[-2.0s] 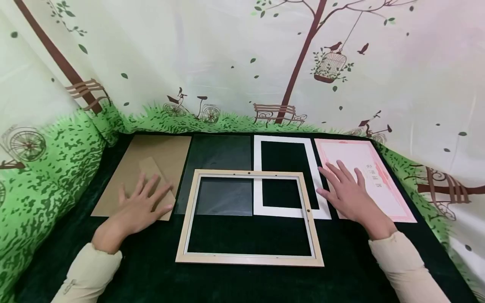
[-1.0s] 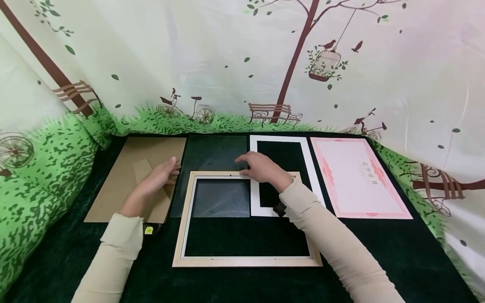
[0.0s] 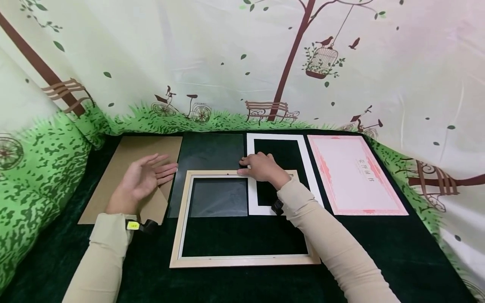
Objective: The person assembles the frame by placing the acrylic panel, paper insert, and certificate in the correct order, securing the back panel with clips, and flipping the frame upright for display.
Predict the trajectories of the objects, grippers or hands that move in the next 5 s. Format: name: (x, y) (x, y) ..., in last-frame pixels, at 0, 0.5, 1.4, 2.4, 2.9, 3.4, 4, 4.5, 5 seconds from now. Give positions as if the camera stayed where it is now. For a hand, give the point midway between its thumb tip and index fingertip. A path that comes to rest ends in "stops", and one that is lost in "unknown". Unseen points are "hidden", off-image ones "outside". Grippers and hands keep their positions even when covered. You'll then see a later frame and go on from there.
clear acrylic panel: (211, 173) (211, 172) (210, 172) (191, 181) (168, 182) (148, 180) (125, 179) (143, 176) (172, 179)
left hand: (164, 154) (177, 166) (176, 167) (158, 170) (129, 170) (101, 163) (72, 147) (95, 162) (124, 174)

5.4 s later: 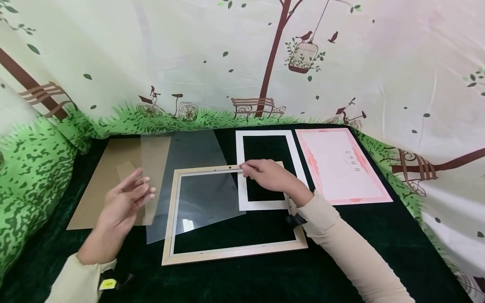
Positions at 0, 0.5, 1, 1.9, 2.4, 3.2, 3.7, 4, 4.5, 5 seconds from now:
clear acrylic panel: (187, 177) (203, 169) (210, 166) (223, 166) (228, 170) (230, 180) (231, 175) (232, 177) (231, 182) (235, 192)
left hand: (144, 176) (162, 170) (172, 171) (190, 176) (178, 167) (167, 169) (173, 177) (174, 173) (177, 178) (182, 185)
right hand: (244, 168) (263, 181) (270, 174) (278, 163) (283, 161) (287, 162) (296, 156) (297, 156) (290, 163) (294, 169)

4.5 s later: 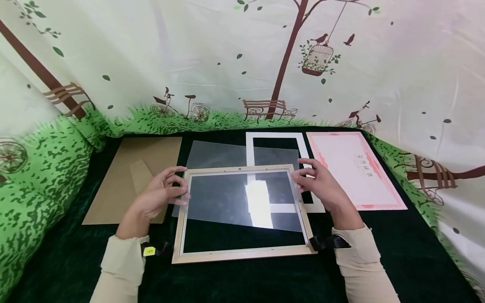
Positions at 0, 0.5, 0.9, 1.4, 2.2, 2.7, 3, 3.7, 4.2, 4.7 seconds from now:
light wooden picture frame: (242, 211) (242, 211) (242, 211) (242, 211) (242, 211) (241, 210) (242, 209) (247, 199) stops
clear acrylic panel: (242, 183) (245, 193) (245, 203) (242, 209) (241, 209) (241, 209) (242, 209) (247, 199) stops
left hand: (188, 178) (193, 185) (192, 193) (189, 191) (188, 202) (186, 198) (187, 195) (200, 202) (202, 213) (199, 207)
right hand: (301, 167) (306, 172) (303, 177) (298, 181) (295, 184) (296, 185) (297, 184) (309, 177) (303, 178) (303, 178)

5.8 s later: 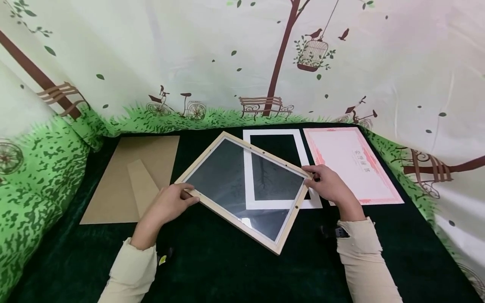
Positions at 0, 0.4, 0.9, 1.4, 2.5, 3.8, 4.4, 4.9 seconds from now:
light wooden picture frame: (246, 187) (237, 184) (234, 183) (232, 183) (229, 183) (228, 183) (227, 182) (240, 183)
clear acrylic panel: (246, 187) (237, 184) (234, 183) (232, 183) (229, 183) (228, 183) (227, 182) (240, 183)
white paper mat insert: (277, 167) (277, 167) (277, 167) (277, 167) (277, 167) (294, 164) (313, 157) (294, 159)
left hand: (199, 196) (196, 188) (197, 186) (199, 190) (192, 187) (190, 185) (191, 183) (208, 195)
right hand: (308, 176) (296, 185) (286, 187) (283, 190) (314, 180) (334, 163) (357, 162) (338, 161)

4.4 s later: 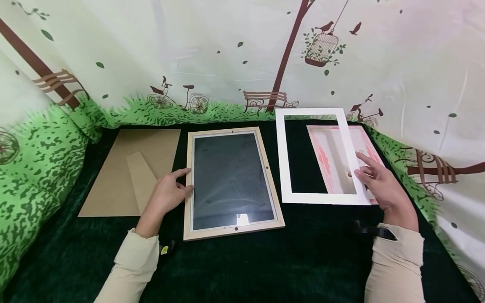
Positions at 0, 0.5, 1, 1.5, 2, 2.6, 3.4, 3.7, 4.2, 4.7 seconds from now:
light wooden picture frame: (230, 178) (243, 179) (243, 179) (249, 176) stops
clear acrylic panel: (230, 178) (243, 179) (242, 179) (249, 176) stops
white paper mat insert: (317, 155) (298, 157) (278, 163) (269, 169) (257, 171) (249, 173) stops
left hand: (193, 179) (210, 191) (208, 192) (212, 192) (212, 190) (213, 191) (214, 191) (216, 196) stops
right hand: (362, 162) (343, 160) (322, 161) (311, 165) (299, 171) (290, 176) (289, 182) (288, 183) (285, 188) (285, 189)

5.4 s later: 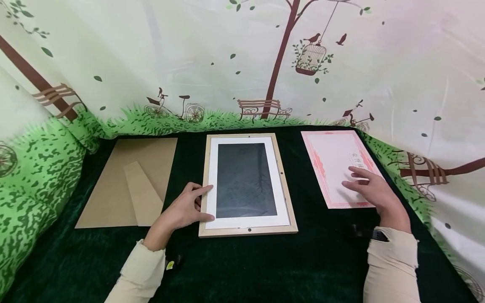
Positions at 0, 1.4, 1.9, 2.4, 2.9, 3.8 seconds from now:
pink-bordered certificate: (346, 167) (338, 166) (333, 164) (320, 162) (293, 151) (262, 175)
left hand: (215, 203) (215, 203) (215, 203) (215, 202) (217, 203) (234, 180)
right hand: (352, 175) (377, 167) (363, 161) (333, 162) (299, 183) (250, 200)

